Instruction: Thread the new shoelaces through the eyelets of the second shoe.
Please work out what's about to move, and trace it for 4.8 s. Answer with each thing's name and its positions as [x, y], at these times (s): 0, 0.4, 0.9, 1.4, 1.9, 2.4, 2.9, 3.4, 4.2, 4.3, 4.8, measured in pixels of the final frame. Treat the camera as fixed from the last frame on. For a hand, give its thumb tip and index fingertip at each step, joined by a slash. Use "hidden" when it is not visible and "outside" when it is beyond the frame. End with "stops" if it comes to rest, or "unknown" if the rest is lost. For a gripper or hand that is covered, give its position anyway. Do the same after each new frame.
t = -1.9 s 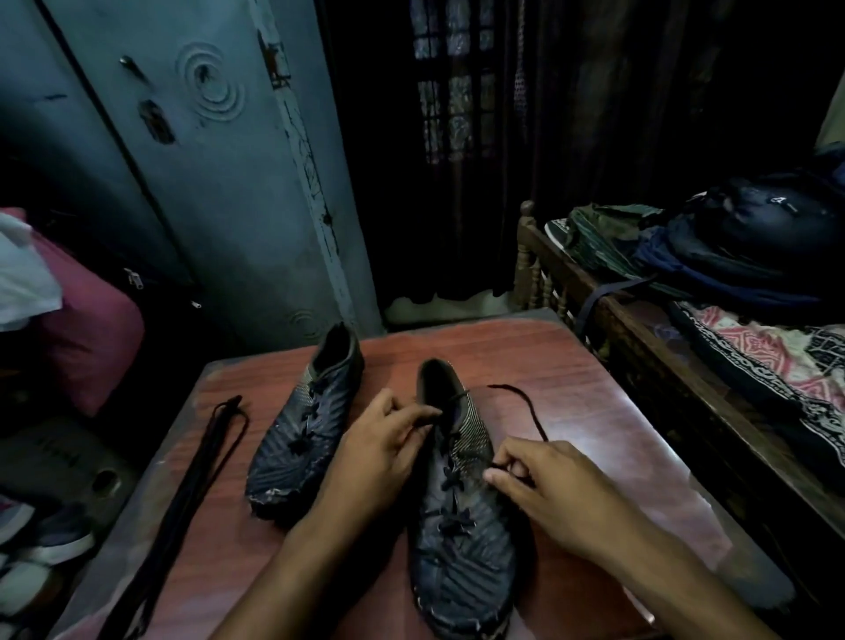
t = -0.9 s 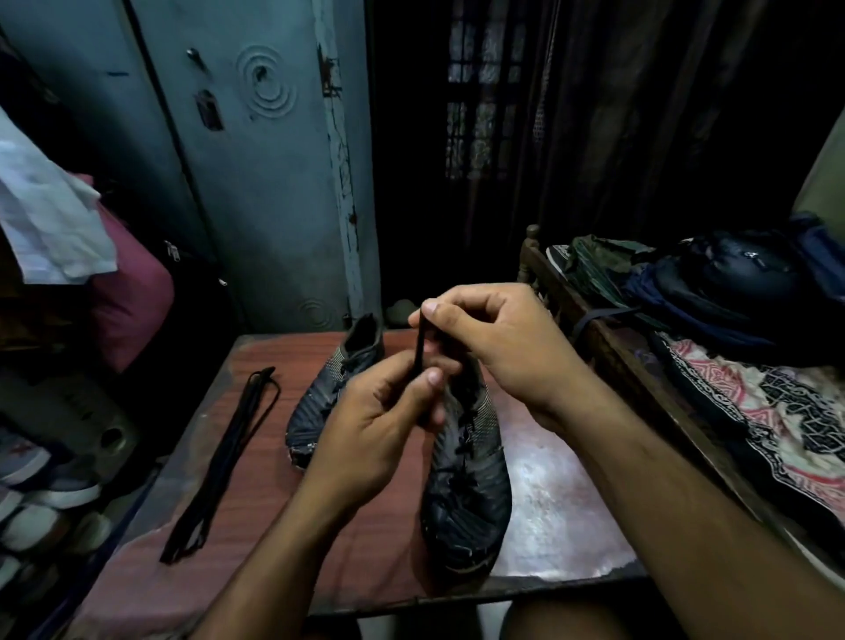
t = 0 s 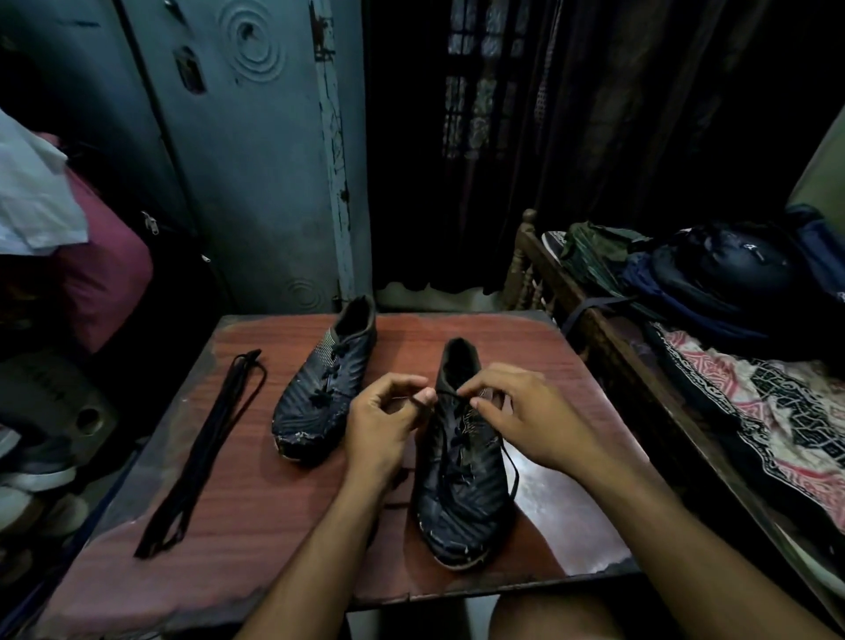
dark gray sneaker: [462, 465] [464, 464] [466, 472] [468, 473] [466, 475] [466, 474] [468, 476] [466, 476] [447, 444] [450, 444] [456, 444]
black shoelace: [458, 425] [455, 424] [454, 427] [457, 435] [451, 435] [451, 436] [450, 437] [455, 431] [452, 380] [460, 382] [475, 355]
left hand: [431, 395]/[432, 389] [431, 404]/[421, 401] [435, 404]/[429, 400] [442, 413]/[439, 378] [434, 411]/[423, 369] [441, 415]/[430, 369] [444, 413]/[434, 368] [443, 413]/[453, 398] [411, 397]/[439, 371] [413, 397]/[443, 372] [426, 405]/[449, 379]
right hand: [473, 401]/[461, 397] [465, 387]/[464, 392] [461, 400]/[456, 402] [456, 402]/[447, 397] [453, 405]/[452, 407] [454, 405]/[452, 406] [453, 414]/[452, 410] [456, 409]/[458, 412] [468, 337]/[478, 345] [469, 388]/[490, 393] [500, 292]/[496, 316]

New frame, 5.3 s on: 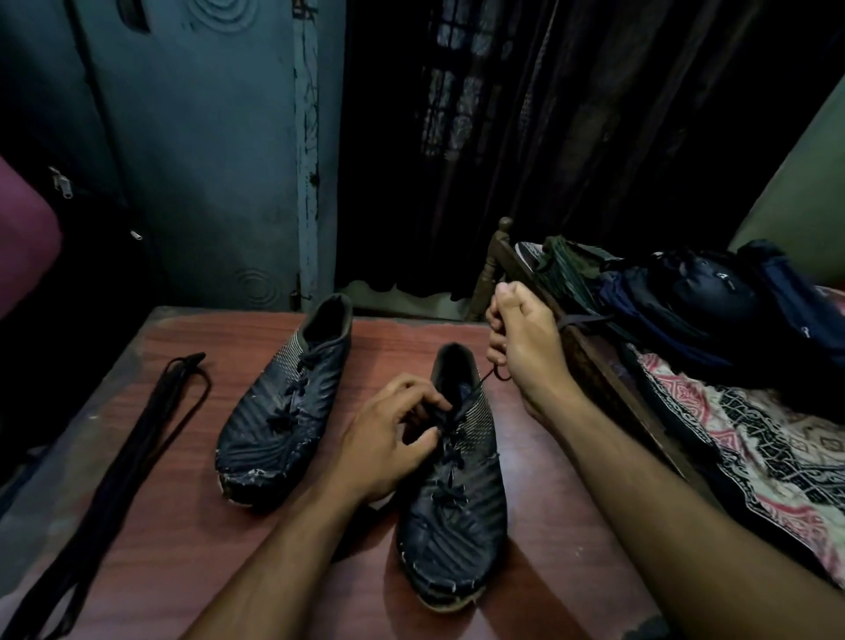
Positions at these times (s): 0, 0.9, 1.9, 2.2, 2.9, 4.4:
dark gray sneaker: [454, 486] [455, 488] [455, 489] [452, 489] [453, 488] [466, 499]
black shoelace: [473, 396] [462, 434] [461, 440] [461, 438] [457, 439] [470, 443]
left hand: [437, 429]/[448, 407] [445, 417]/[456, 414] [441, 412]/[450, 412] [442, 419]/[451, 412] [438, 420]/[442, 396] [457, 429]/[465, 420]
right hand: [502, 286]/[498, 312] [450, 391]/[464, 382] [471, 430]/[483, 423] [461, 445]/[466, 435] [476, 413]/[471, 413] [477, 415]/[470, 416]

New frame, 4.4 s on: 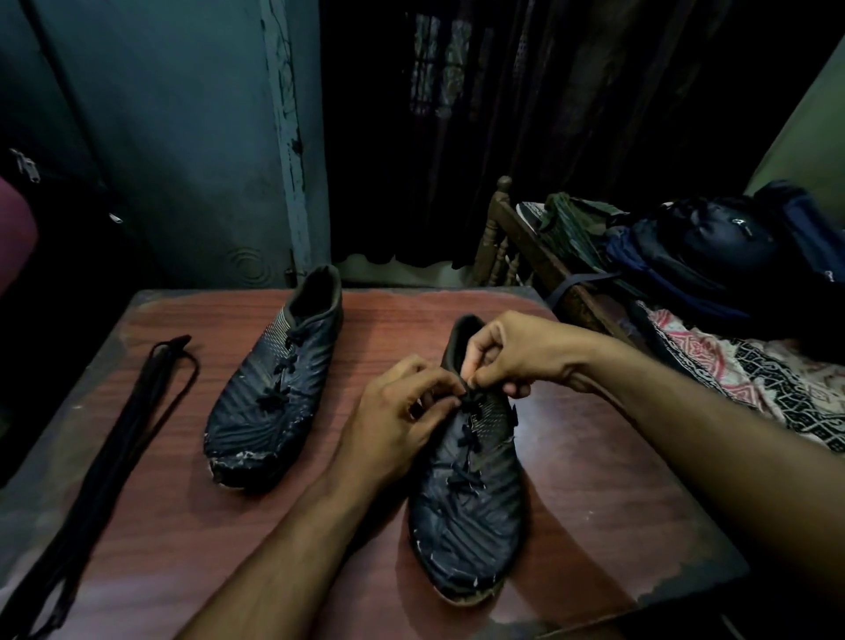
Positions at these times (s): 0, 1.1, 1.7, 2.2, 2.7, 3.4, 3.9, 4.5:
dark gray sneaker: [467, 470] [474, 472] [486, 477] [492, 482] [494, 473] [502, 472] stops
black shoelace: [470, 412] [471, 415] [478, 417] [485, 423] [485, 404] [482, 397] stops
left hand: [456, 399]/[463, 389] [451, 398]/[461, 391] [465, 407]/[465, 396] [467, 412]/[464, 402] [433, 414]/[459, 380] [436, 405]/[454, 377] [436, 410]/[456, 343] [435, 409]/[456, 341]
right hand: [476, 382]/[468, 384] [476, 388]/[470, 394] [481, 399]/[474, 394] [493, 395]/[471, 376] [484, 371]/[481, 350] [485, 343]/[460, 354] [505, 354]/[517, 370] [484, 334]/[471, 344]

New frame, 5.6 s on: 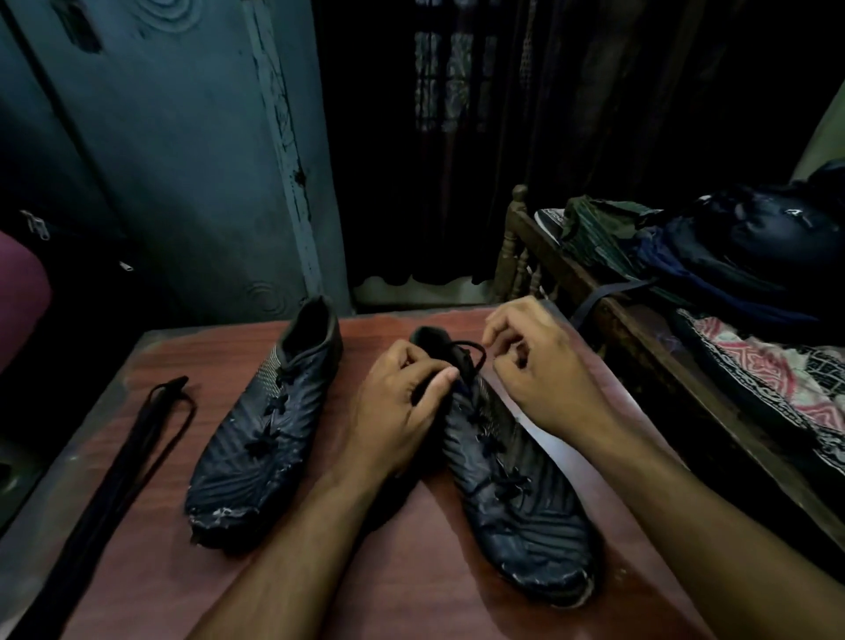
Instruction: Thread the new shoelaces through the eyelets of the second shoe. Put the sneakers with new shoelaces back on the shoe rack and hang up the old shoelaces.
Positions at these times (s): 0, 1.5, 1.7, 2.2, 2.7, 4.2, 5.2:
dark gray sneaker: [502, 468] [456, 350] [453, 366] [419, 371] [443, 301] [324, 154] outside
dark gray sneaker: [265, 425] [265, 425] [304, 394] [367, 430] [362, 399] [415, 258] outside
left hand: [451, 368]/[452, 369] [371, 347]/[379, 329] [294, 358]/[247, 331] [347, 447]/[335, 382] [450, 355]/[372, 322] [343, 222]/[327, 217] outside
right hand: [504, 355]/[486, 348] [454, 326]/[441, 319] [467, 414]/[484, 379] [437, 452]/[451, 386] [470, 353]/[448, 358] [421, 184]/[439, 206] outside

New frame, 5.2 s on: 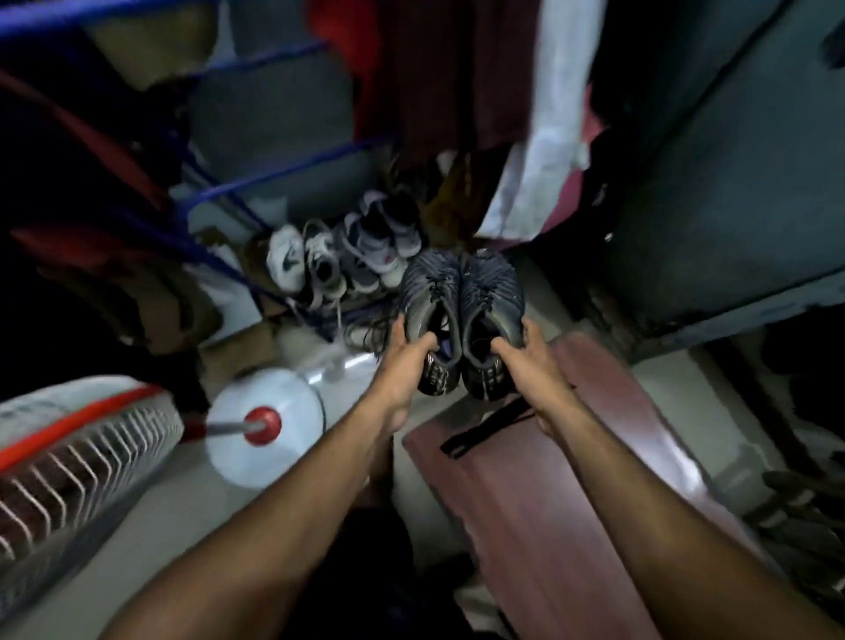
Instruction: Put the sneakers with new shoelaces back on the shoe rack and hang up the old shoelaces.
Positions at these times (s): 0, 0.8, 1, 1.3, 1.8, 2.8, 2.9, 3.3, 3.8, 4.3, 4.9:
dark gray sneaker: [432, 317] [317, 299] [312, 263] [316, 250] [314, 243] [317, 250] stops
dark gray sneaker: [490, 318] [350, 289] [344, 255] [343, 242] [342, 235] [345, 245] stops
bundle of black shoelaces: [491, 425] hidden hidden hidden hidden [523, 410] [519, 422] [514, 425] [537, 349] outside outside
left hand: [440, 339]/[408, 310] [323, 309]/[312, 298] [316, 274]/[307, 264] [317, 259]/[314, 254] [316, 255]/[313, 257] [500, 445]/[515, 413] [504, 432]/[508, 408] [494, 423]/[500, 408] [520, 319]/[507, 325] outside outside
right hand: [483, 340]/[512, 313] [351, 297]/[357, 286] [350, 267]/[353, 258] [347, 252]/[351, 249] [341, 249]/[349, 245] [552, 430]/[537, 395] [547, 427]/[536, 411] [537, 436]/[532, 423] [548, 373]/[540, 385] [397, 9]/[400, 22] outside/[316, 37]

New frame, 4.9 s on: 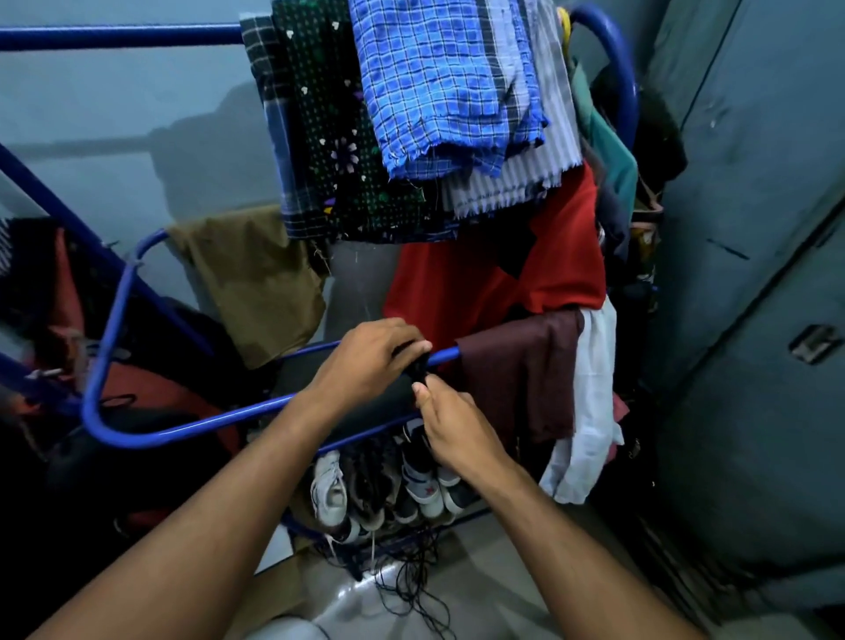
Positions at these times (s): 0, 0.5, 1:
left hand: [429, 342]/[421, 350] [436, 348]/[407, 362] [438, 348]/[409, 363]
right hand: [414, 382]/[423, 406] [401, 409]/[440, 398] [403, 393]/[396, 392]

